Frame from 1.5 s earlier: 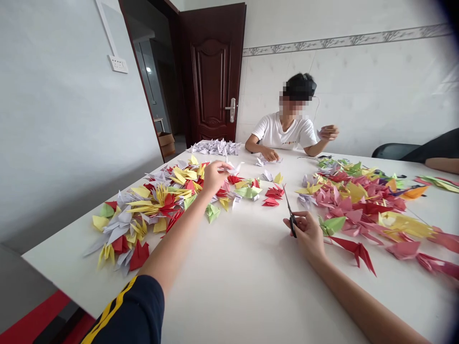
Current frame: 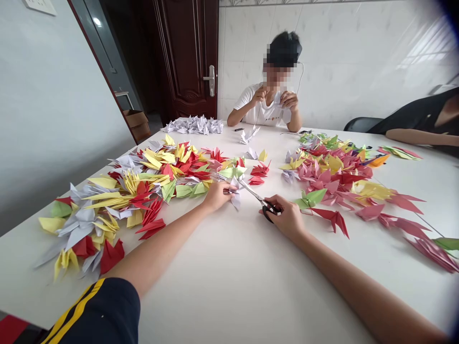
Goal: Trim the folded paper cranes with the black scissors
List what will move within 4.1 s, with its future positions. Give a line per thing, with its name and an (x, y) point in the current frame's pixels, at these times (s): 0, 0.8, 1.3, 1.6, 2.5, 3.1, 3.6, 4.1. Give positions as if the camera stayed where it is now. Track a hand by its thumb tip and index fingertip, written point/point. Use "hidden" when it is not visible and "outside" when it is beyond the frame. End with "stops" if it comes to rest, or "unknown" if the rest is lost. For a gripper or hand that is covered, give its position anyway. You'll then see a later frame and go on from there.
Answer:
left hand: (235, 195)/(238, 190) (240, 189)/(238, 190) stops

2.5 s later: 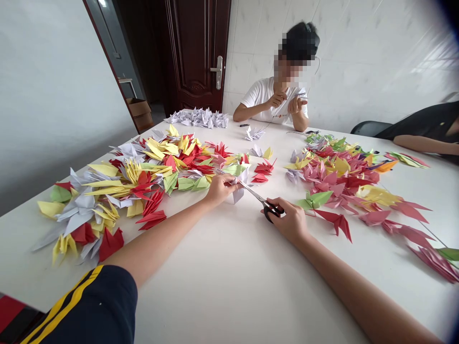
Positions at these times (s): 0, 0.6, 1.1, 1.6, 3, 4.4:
black-handled scissors: (264, 203) (265, 202) (265, 203) (265, 203) (265, 203) (275, 191)
white paper crane: (239, 187) (239, 186) (239, 185) (240, 184) (239, 183) (251, 138)
left hand: (244, 185)/(240, 187) (242, 184)/(239, 186) (246, 183)/(241, 186) (244, 183)/(239, 187) (244, 182)/(238, 187) (256, 145)/(252, 148)
right hand: (266, 209)/(267, 203) (266, 208)/(267, 203) (266, 209)/(267, 203) (265, 209)/(266, 204) (266, 209)/(267, 205) (271, 199)/(278, 196)

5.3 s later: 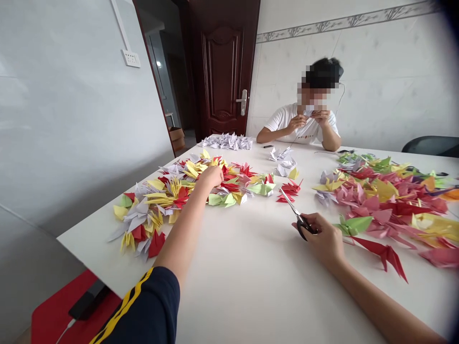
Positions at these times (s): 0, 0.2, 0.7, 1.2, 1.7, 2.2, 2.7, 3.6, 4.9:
white paper crane: hidden hidden (254, 176) (267, 196) (269, 193) (268, 191) (270, 194) stops
left hand: (221, 184)/(224, 182) (222, 191)/(229, 191) (258, 180)/(254, 177) (263, 199)/(262, 189) (267, 191)/(271, 195) (267, 190)/(271, 198) (272, 197)/(268, 195) (266, 197)/(269, 192) (268, 196)/(270, 191)

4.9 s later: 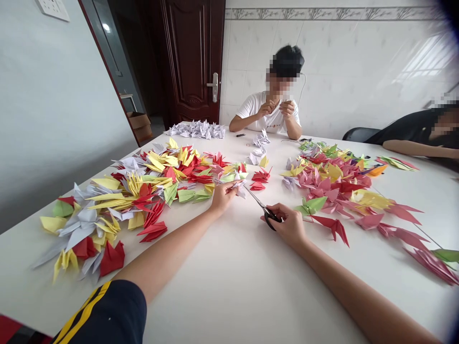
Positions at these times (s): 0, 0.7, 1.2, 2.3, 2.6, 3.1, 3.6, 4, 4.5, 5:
white paper crane: (240, 187) (241, 190) (240, 189) (248, 158) (248, 158) (248, 158) (248, 158) (248, 158) (248, 158) hidden
white paper crane: hidden hidden hidden hidden (217, 191) (217, 191) (219, 190) (221, 190) (221, 192) (241, 170)
left hand: (241, 187)/(243, 182) (242, 190)/(244, 183) (242, 192)/(241, 183) (251, 134)/(245, 128) (220, 152)/(219, 149) (215, 185)/(222, 185) (216, 187)/(225, 186) (215, 184)/(224, 184) (210, 187)/(219, 188) (235, 176)/(232, 175)
right hand: (263, 216)/(266, 212) (261, 215)/(267, 212) (263, 216)/(267, 212) (266, 208)/(272, 204) (265, 210)/(270, 205) (262, 213)/(268, 209) (262, 213)/(268, 210) (262, 214)/(267, 210) (262, 214)/(267, 209) (265, 210)/(271, 206)

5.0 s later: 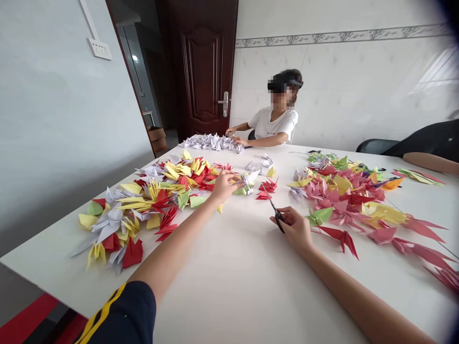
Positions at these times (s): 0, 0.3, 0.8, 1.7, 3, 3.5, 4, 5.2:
black-handled scissors: (276, 212) (278, 212) (273, 216) (272, 217) (267, 218) (275, 212) stops
white paper crane: (248, 179) (251, 197) (248, 196) (244, 194) (244, 196) (245, 187) (247, 152) (251, 167)
left hand: (243, 184)/(240, 183) (249, 202)/(245, 204) (249, 203)/(243, 193) (245, 202)/(240, 196) (246, 202)/(242, 198) (246, 188)/(241, 188) (254, 155)/(250, 155) (197, 193)/(202, 184)
right hand: (271, 216)/(277, 213) (271, 217)/(277, 213) (268, 221)/(273, 217) (268, 223)/(272, 217) (269, 225)/(269, 220) (270, 216)/(275, 213) stops

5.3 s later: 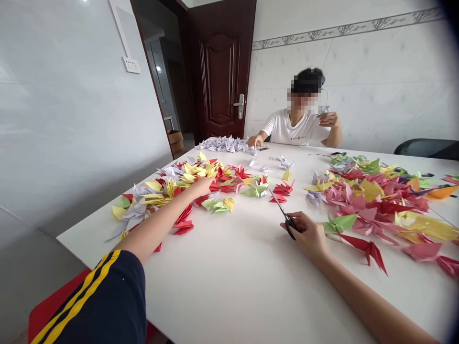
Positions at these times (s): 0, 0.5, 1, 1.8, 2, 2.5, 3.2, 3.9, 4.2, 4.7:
black-handled scissors: (285, 217) (285, 218) (291, 215) (291, 217) (291, 218) (292, 223) (285, 227) (295, 219) stops
white paper crane: hidden (218, 169) (258, 199) (269, 215) (270, 215) (272, 209) (271, 205) (271, 212) (270, 209) (270, 208)
left hand: (210, 194)/(215, 185) (219, 183)/(222, 173) (260, 201)/(262, 192) (269, 216)/(272, 205) (266, 208)/(268, 207) (274, 213)/(271, 196) (270, 208)/(270, 198) (272, 212)/(272, 212) (270, 209)/(272, 211) (269, 207)/(269, 209)
right hand: (281, 222)/(287, 218) (281, 223)/(287, 219) (285, 220)/(289, 214) (286, 225)/(285, 216) (285, 227)/(285, 217) (285, 234)/(285, 219) (279, 233)/(280, 216) (288, 229)/(286, 217) stops

